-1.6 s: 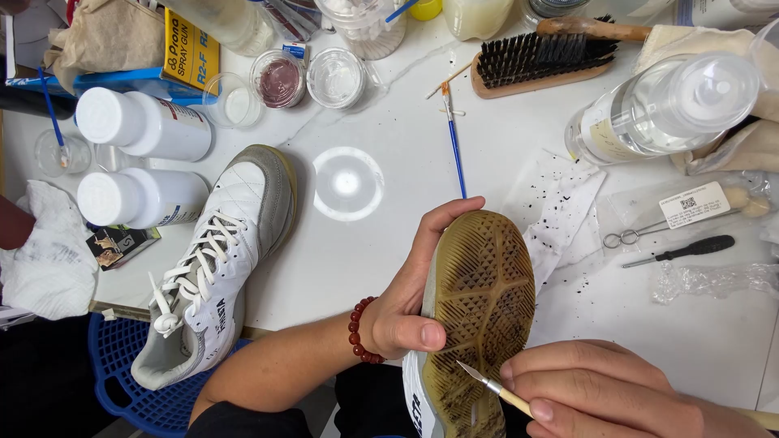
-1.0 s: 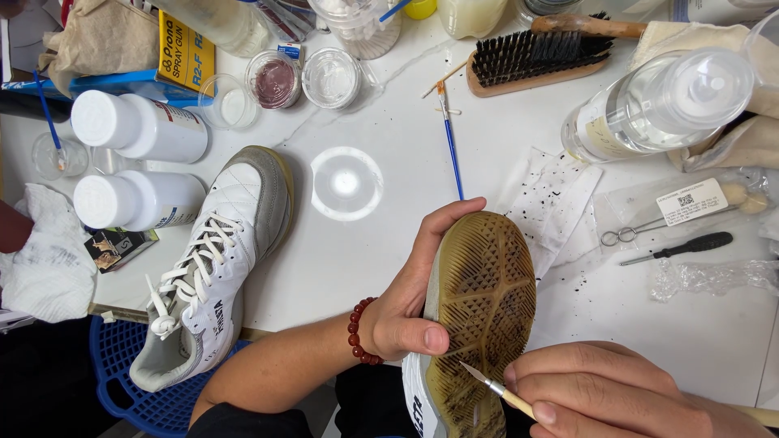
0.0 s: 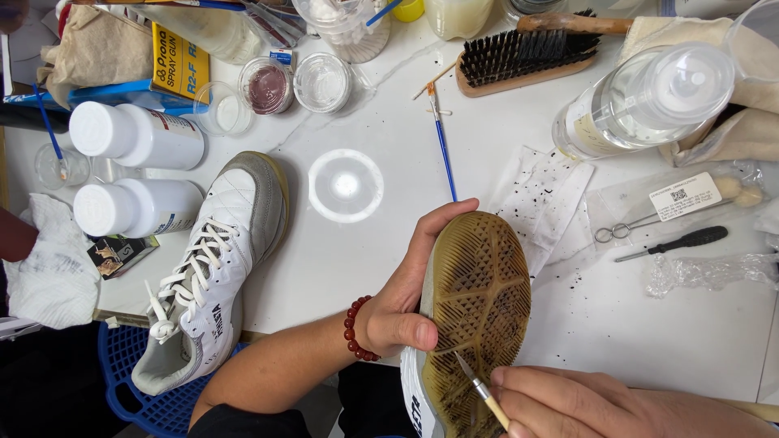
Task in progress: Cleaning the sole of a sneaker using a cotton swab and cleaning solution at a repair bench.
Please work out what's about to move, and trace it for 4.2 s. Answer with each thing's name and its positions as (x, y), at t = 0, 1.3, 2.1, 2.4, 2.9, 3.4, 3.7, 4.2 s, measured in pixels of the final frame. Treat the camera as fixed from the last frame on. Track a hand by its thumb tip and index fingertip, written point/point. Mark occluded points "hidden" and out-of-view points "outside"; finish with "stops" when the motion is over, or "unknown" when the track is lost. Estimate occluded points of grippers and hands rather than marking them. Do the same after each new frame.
white sneaker with dirty gum sole: (471, 331) (472, 334) (476, 342) (484, 342) (474, 328) (379, 315) (334, 321) (282, 332)
wooden-handled metal pick tool: (497, 410) (510, 400) (639, 383) (647, 348) (675, 163) (621, 232) (592, 220) hidden
left hand: (432, 336)/(469, 203) (431, 333)/(467, 201) (428, 345)/(471, 206) (436, 346)/(479, 204) (424, 299)/(466, 170) (251, 244)/(352, 109) (187, 261)/(283, 118) (131, 277)/(219, 113)
right hand: (504, 415)/(503, 395) (514, 415)/(523, 401) (584, 371)/(593, 357) (605, 342)/(606, 325) (649, 184)/(651, 183) (616, 238)/(623, 221) (626, 272)/(584, 241) (388, 63)/(373, 32)

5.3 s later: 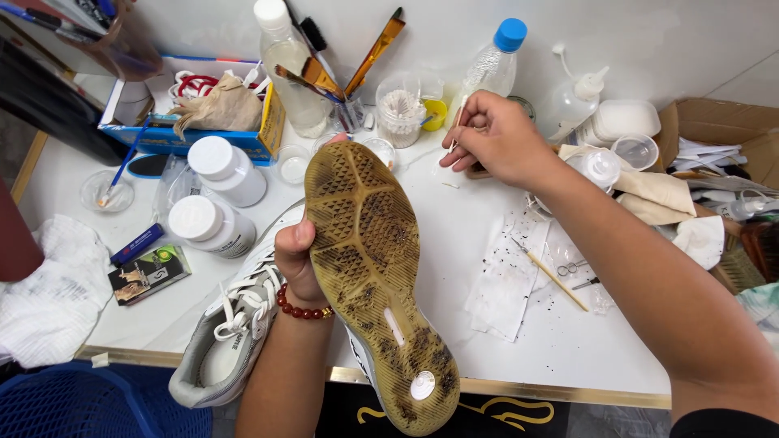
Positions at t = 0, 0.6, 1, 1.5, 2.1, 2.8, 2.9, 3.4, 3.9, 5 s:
white sneaker with dirty gum sole: (375, 282) (443, 291) (474, 272) (473, 260) (472, 263) (475, 272) (471, 276) (471, 295) (477, 301) (492, 306)
cotton swab: (459, 123) (703, 128) (669, 150) (665, 148) (675, 148) (674, 148) (668, 153) (647, 157) (580, 258) (516, 293)
left hand: (303, 229)/(344, 142) (421, 243)/(425, 169) (470, 242)/(458, 184) (472, 233)/(452, 184) (471, 236)/(452, 184) (476, 239)/(456, 190) (468, 243)/(453, 193) (446, 274)/(469, 208) (455, 273)/(473, 224) (492, 310)/(495, 250)
right hand: (456, 133)/(459, 131) (695, 128)/(684, 134) (664, 151)/(671, 147) (652, 150)/(663, 148) (668, 148)/(677, 148) (661, 149)/(676, 150) (654, 154)/(670, 155) (636, 163)/(650, 159) (560, 265)/(568, 248) (547, 319)/(526, 282)

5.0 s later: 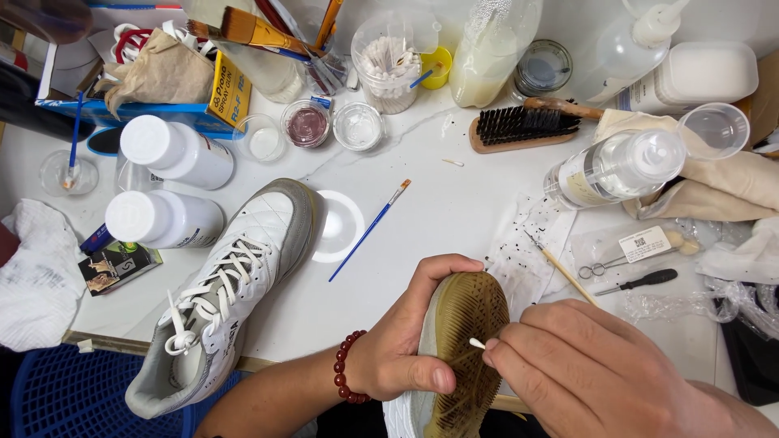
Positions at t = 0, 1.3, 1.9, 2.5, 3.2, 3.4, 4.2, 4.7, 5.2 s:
cotton swab: (487, 348) (493, 336) (487, 338) (488, 350) (502, 343) (498, 352) (513, 338) (482, 355) (493, 344)
left hand: (445, 382)/(476, 265) (466, 386)/(472, 260) (473, 384)/(470, 260) (456, 393)/(468, 266) (436, 383)/(466, 275) (429, 380)/(462, 277) (430, 392)/(463, 278) (432, 398)/(463, 277) (463, 396)/(466, 274)
right hand: (527, 385)/(498, 341) (500, 331)/(500, 343) (522, 376)/(513, 344) (491, 357)/(498, 351) (510, 351)/(517, 335) (500, 357)/(508, 339) (506, 350)/(501, 345) (493, 358)/(498, 344) (513, 383)/(503, 355)

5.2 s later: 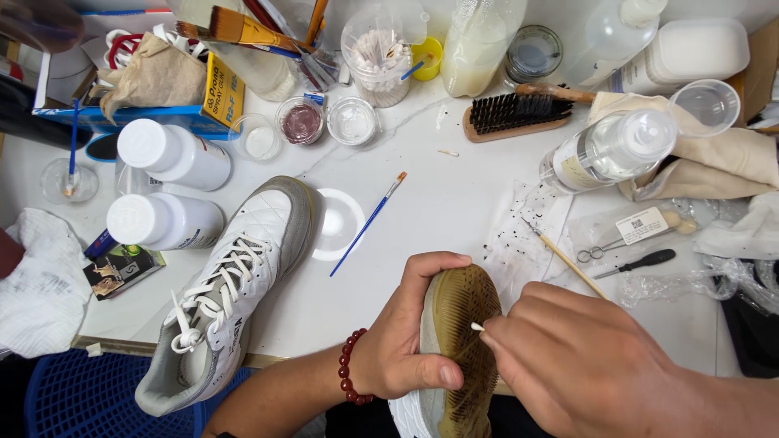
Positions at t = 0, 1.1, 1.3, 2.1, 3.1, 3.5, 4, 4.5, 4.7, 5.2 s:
cotton swab: (483, 330) (488, 330) (479, 326) (481, 336) (480, 347) (487, 355) (488, 356) (481, 358) (473, 350) (464, 330)
left hand: (453, 380)/(456, 263) (478, 397)/(455, 265) (475, 397)/(451, 267) (466, 409)/(454, 275) (471, 419)/(452, 274) (446, 398)/(452, 278) (432, 396)/(451, 281) (433, 397)/(454, 282) (431, 392)/(453, 280) (421, 365)/(448, 270)
right hand: (504, 367)/(492, 340) (505, 367)/(503, 340) (491, 329)/(497, 340) (494, 354)/(503, 352) (493, 368)/(491, 350) (503, 363)/(499, 370) (489, 360)/(504, 352) (491, 367)/(495, 351) (481, 352)/(487, 344) (470, 335)/(475, 327)

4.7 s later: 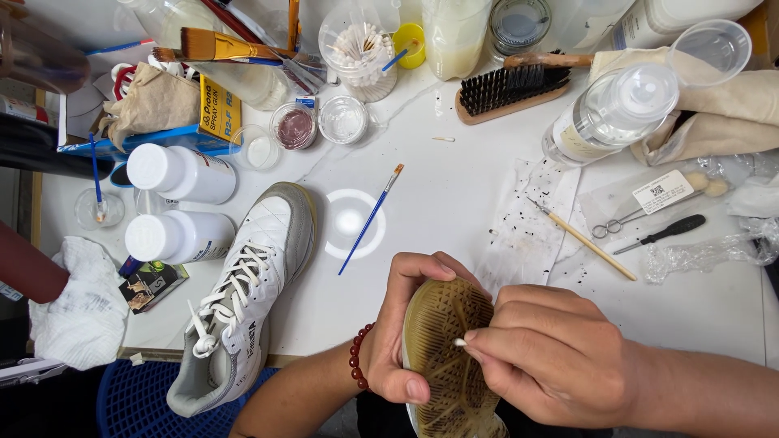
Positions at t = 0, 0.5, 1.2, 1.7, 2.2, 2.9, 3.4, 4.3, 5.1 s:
cotton swab: (465, 343) (455, 322) (457, 336) (460, 330) (458, 345) (454, 331) (454, 345) (451, 334) (447, 340)
left hand: (425, 387)/(446, 270) (414, 361)/(443, 260) (411, 363)/(439, 262) (411, 360)/(441, 260) (408, 371)/(439, 266) (409, 363)/(438, 263) stops
right hand: (475, 345)/(478, 336) (464, 327)/(465, 319) (471, 336)/(467, 327) (467, 330)/(473, 329) (468, 343)/(471, 339) (463, 337)/(468, 335) (461, 344)/(466, 340) (458, 333)/(463, 332) (456, 340)/(467, 339)

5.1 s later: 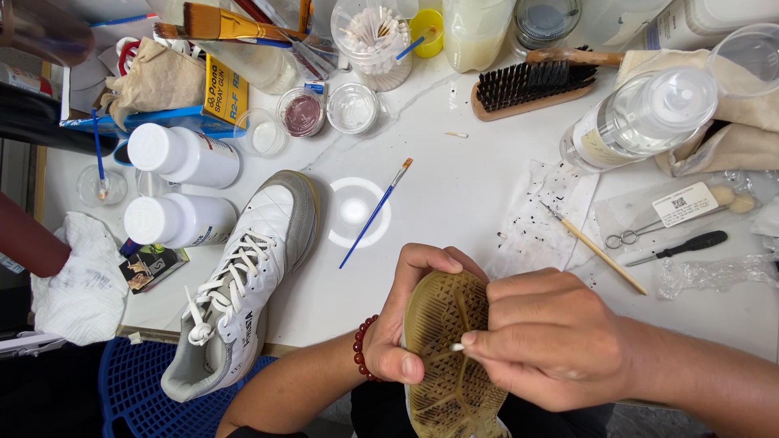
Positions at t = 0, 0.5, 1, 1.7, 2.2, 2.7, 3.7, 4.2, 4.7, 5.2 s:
cotton swab: (463, 347) (462, 345) (469, 346) (469, 341) (459, 341) (460, 325) (448, 348) (450, 351) (445, 346) (451, 347)
left hand: (420, 365)/(454, 262) (419, 364)/(453, 265) (423, 366)/(454, 266) (423, 358)/(454, 262) (423, 360)/(454, 264) (424, 345)/(455, 253) (421, 352)/(451, 258) (424, 355)/(454, 261) (418, 360)/(450, 264) (421, 362)/(455, 265)
right hand: (472, 347)/(485, 348) (465, 339)/(482, 348) (474, 347)/(487, 350) (475, 339)/(481, 333) (462, 337)/(471, 336) (461, 331)/(470, 333) (451, 340)/(467, 350) (451, 351)/(469, 360) (449, 341)/(458, 343) (456, 343)/(465, 346)

